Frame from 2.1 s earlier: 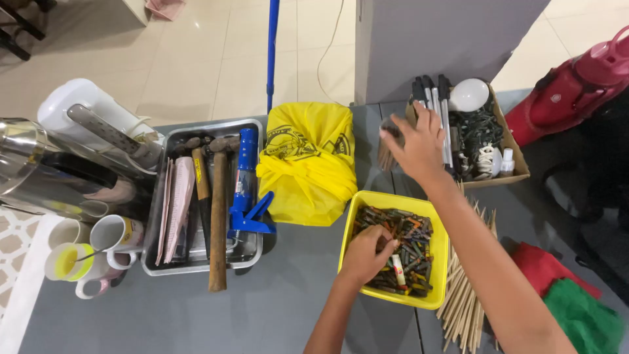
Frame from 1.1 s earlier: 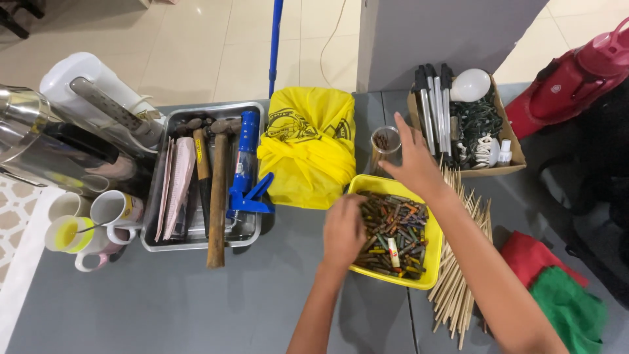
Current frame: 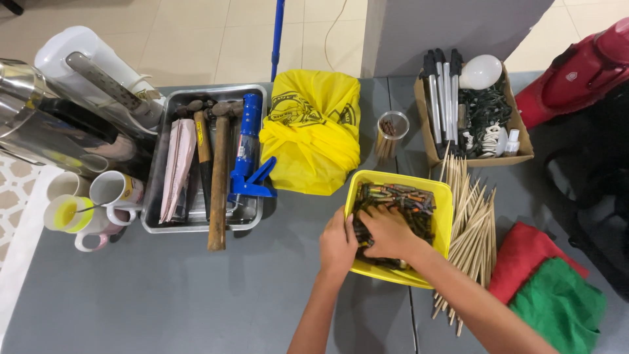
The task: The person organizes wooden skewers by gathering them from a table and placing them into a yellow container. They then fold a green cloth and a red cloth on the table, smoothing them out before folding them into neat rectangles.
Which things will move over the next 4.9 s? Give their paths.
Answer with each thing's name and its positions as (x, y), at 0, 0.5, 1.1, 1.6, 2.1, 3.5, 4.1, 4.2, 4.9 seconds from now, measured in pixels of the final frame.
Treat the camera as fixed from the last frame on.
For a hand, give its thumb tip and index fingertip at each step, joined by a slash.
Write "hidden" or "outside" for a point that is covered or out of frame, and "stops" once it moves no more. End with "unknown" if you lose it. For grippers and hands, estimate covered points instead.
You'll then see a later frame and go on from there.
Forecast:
yellow container of crayons: (397, 229) (397, 228) (394, 219) (391, 216) (391, 214) (385, 214) stops
bunch of wooden skewers: hidden hidden hidden hidden hidden (458, 199) (456, 194) (466, 193) (497, 206)
left hand: (350, 216)/(346, 206) (349, 216)/(345, 206) (347, 215)/(346, 207) (346, 211)/(344, 202) (347, 207)/(344, 201) (460, 214)/(465, 189) (470, 189)/(438, 168) (473, 191)/(456, 184) (533, 212)/(507, 200)
right hand: (368, 253)/(360, 215) (397, 225)/(389, 195) (382, 224)/(375, 204) (399, 245)/(393, 232) (381, 235)/(385, 228) (458, 215)/(468, 204) (450, 217)/(456, 212) (455, 215)/(456, 209) (458, 217)/(471, 199)

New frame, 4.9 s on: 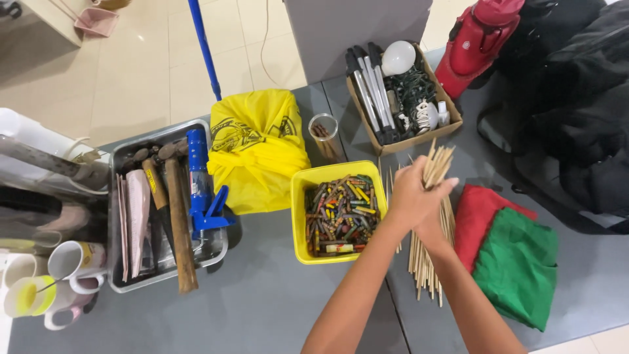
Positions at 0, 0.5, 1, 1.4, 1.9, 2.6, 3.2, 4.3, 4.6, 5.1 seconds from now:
bunch of wooden skewers: (430, 180) (423, 206) (426, 209) (429, 206) (378, 196) (325, 195) (327, 189) (323, 191) (323, 192) (317, 194)
left hand: (455, 178)/(434, 172) (443, 205)/(428, 204) (439, 200)/(424, 211) (438, 194)/(426, 209) (369, 187)/(365, 211) (313, 186)/(323, 201) (317, 185)/(325, 198) (338, 185)/(274, 182) (339, 189)/(291, 178) (318, 196)/(304, 189)
right hand: (404, 198)/(412, 178) (395, 201)/(404, 201) (400, 207)/(407, 202) (409, 200)/(410, 193) (352, 199)/(354, 198) (324, 230)/(326, 224) (324, 230)/(327, 223) (298, 237)/(318, 188) (299, 242)/(313, 193) (313, 232)/(319, 195)

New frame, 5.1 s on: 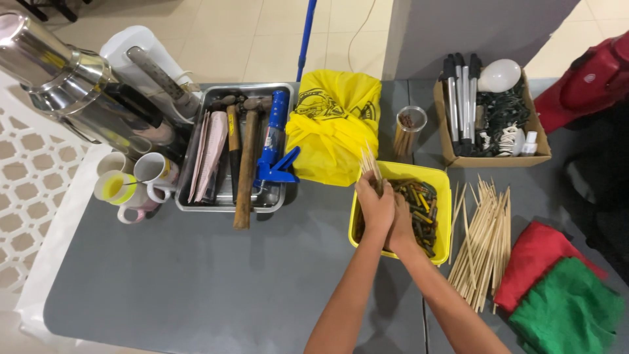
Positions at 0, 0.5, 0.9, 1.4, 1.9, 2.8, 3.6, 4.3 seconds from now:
bunch of wooden skewers: (375, 183) (377, 189) (385, 203) stops
bunch of wooden skewers: hidden hidden hidden (484, 237) (481, 239) (489, 233) (525, 237) (508, 250)
left hand: (387, 182)/(374, 172) (397, 178)/(384, 164) (469, 216)/(468, 197) (484, 247)/(454, 224) (468, 247)/(451, 235) (475, 239)/(467, 236) (555, 269)/(517, 211) (550, 266)/(532, 254)
right hand: (369, 215)/(385, 182) (392, 201)/(404, 179) (478, 217)/(484, 206) (469, 259)/(488, 249) (463, 252)/(477, 251) (475, 243)/(477, 237) (489, 238)/(495, 229) (499, 250)/(489, 241)

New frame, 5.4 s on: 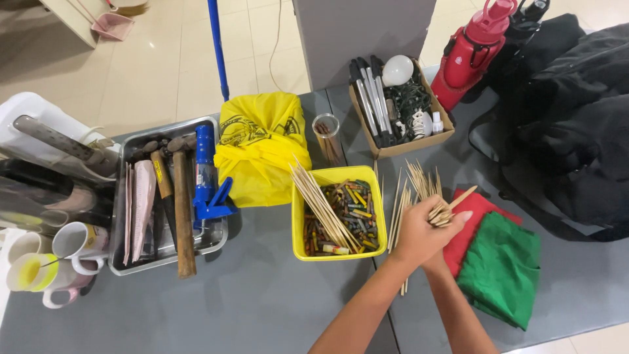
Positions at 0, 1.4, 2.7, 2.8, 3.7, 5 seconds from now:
bunch of wooden skewers: (439, 216) (477, 227) (448, 216) (454, 223) (439, 243) (316, 192)
left hand: (466, 214)/(442, 219) (426, 233)/(430, 240) (469, 236)/(452, 199) (478, 239)/(458, 214) (463, 242)/(445, 241) (329, 193)/(302, 193)
right hand: (415, 218)/(414, 211) (448, 214)/(452, 235) (423, 231)/(429, 217) (433, 229)/(434, 216) (437, 239)/(422, 235) (338, 211)/(336, 192)

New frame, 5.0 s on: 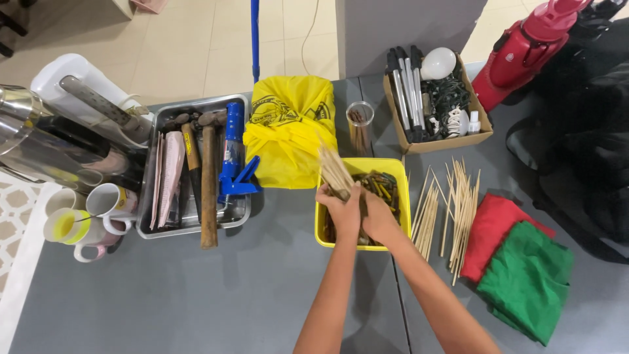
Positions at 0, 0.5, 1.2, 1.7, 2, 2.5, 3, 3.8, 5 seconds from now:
bunch of wooden skewers: (341, 182) (343, 181) (348, 197) stops
bunch of wooden skewers: hidden hidden (455, 210) (440, 221) (439, 223) (458, 220) (485, 221) (438, 247) (437, 273)
left hand: (355, 184)/(327, 182) (358, 193)/(325, 173) (454, 219)/(448, 206) (430, 245)/(419, 218) (429, 236)/(420, 219) (441, 221)/(441, 221) (450, 228)/(459, 222) (438, 263)/(435, 241) (407, 275)/(401, 260)
right hand: (362, 204)/(361, 184) (368, 209)/(368, 181) (450, 218)/(465, 206) (437, 226)/(458, 220) (441, 222)/(448, 224) (457, 221)/(449, 218) (466, 212)/(461, 225) (418, 235)/(424, 253) (418, 249)/(407, 278)

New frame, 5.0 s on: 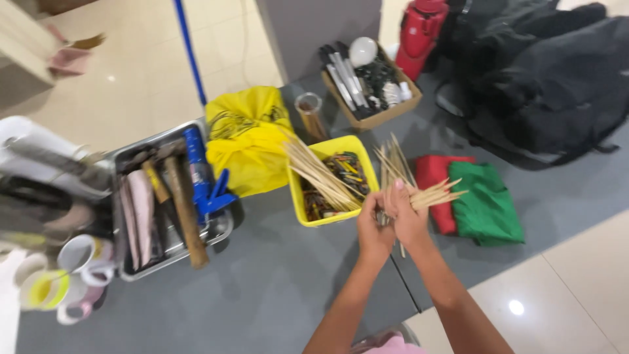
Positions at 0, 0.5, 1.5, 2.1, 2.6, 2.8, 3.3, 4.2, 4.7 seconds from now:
bunch of wooden skewers: (421, 200) (324, 167) (316, 167) (320, 163) (331, 171) stops
bunch of wooden skewers: (395, 172) (395, 172) (395, 172) (395, 172) (395, 172) (411, 186) (406, 203) (401, 205) (401, 207)
left hand: (398, 211)/(389, 199) (329, 198)/(319, 178) (327, 176)/(321, 169) (338, 172)/(312, 158) (425, 167)/(416, 147) (413, 180)/(385, 165) (401, 187)/(391, 181) (393, 189)/(388, 190) (398, 187)/(387, 186)
right hand: (400, 181)/(398, 208) (319, 168)/(326, 174) (337, 191)/(336, 162) (344, 178)/(340, 165) (420, 170)/(420, 157) (414, 183)/(424, 170) (407, 194)/(414, 185) (398, 195)/(407, 189) (402, 190)/(408, 189)

